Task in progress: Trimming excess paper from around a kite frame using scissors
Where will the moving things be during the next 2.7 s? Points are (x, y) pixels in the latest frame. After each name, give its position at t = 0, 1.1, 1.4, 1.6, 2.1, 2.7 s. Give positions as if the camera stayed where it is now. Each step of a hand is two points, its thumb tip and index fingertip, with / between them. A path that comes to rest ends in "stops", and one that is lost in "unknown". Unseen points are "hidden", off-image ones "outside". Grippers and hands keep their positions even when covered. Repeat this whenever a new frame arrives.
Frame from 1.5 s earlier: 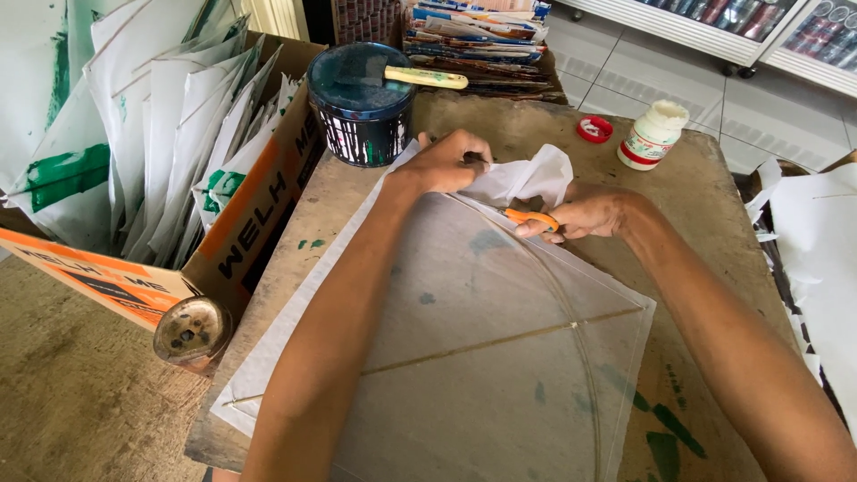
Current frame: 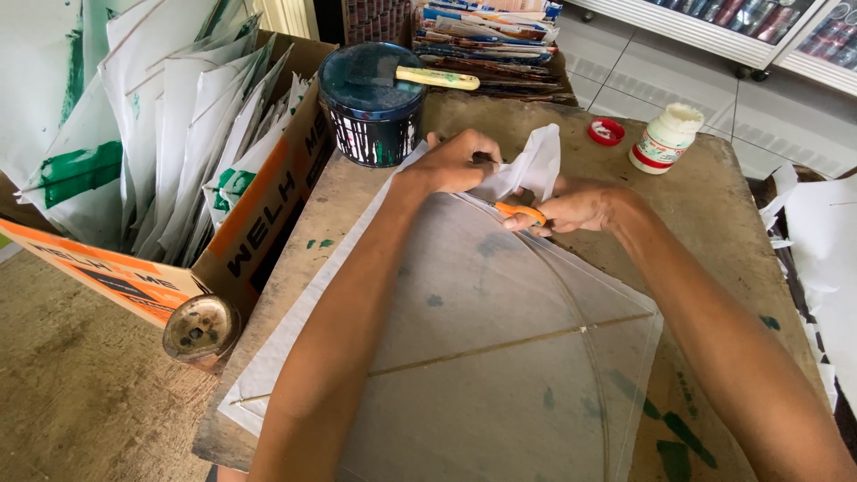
orange-handled scissors: (516, 210) (504, 206) (503, 205) (502, 204) (501, 201) (590, 256)
white paper kite with bamboo frame: (474, 349) (475, 350) (474, 350) (474, 350) (475, 348) (483, 389)
left hand: (491, 166)/(502, 173) (491, 165)/(503, 165) (463, 161)/(484, 157) (460, 158)/(482, 157) (468, 161)/(485, 162) (522, 198)/(538, 210)
right hand: (507, 235)/(511, 217) (487, 229)/(519, 223) (486, 229)/(517, 224) (488, 228)/(519, 221) (486, 218)/(511, 224) (585, 278)/(561, 241)

